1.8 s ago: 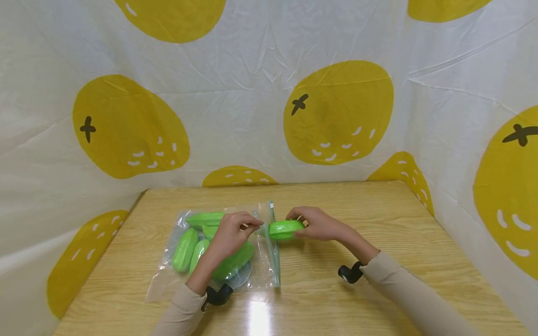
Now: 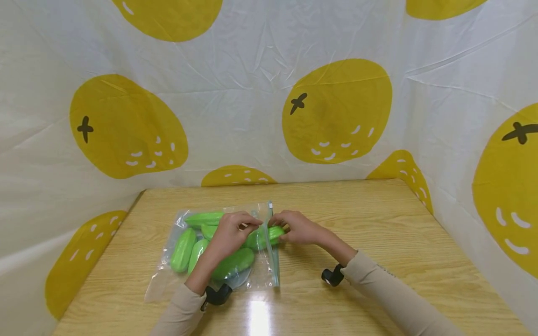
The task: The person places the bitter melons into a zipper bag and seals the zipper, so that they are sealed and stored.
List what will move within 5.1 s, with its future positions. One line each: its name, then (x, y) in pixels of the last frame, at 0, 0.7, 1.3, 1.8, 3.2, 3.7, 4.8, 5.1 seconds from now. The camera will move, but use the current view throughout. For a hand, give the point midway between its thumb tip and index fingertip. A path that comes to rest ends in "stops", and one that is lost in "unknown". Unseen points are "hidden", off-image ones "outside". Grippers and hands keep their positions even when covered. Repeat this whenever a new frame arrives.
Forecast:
green bitter melon: (265, 237) (260, 239) (256, 241) (253, 243) (245, 247) (243, 248) stops
right hand: (279, 234) (277, 236) (275, 239) (275, 239) (269, 244) (270, 244) (282, 209) (280, 208)

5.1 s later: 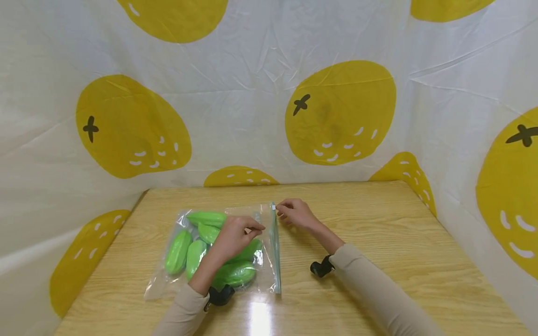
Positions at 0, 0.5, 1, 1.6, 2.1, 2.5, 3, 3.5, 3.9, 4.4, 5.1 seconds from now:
left hand: (268, 231) (267, 230) (266, 225) (263, 207) (268, 201) (275, 205) stops

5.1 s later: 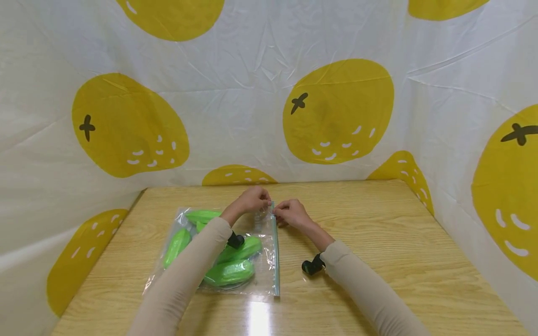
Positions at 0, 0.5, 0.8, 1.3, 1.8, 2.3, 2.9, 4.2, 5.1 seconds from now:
right hand: (278, 213) (278, 214) (279, 215) (279, 217) (278, 217) (278, 217) (278, 219) (278, 221) (278, 224)

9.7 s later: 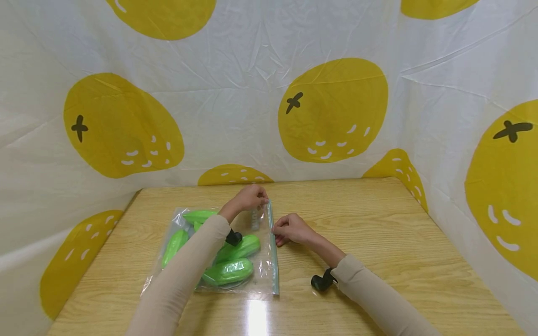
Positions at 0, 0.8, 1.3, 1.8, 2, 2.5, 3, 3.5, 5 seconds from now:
right hand: (277, 233) (277, 235) (278, 237) (278, 239) (278, 239) (278, 241) (278, 244) (277, 244) (278, 248)

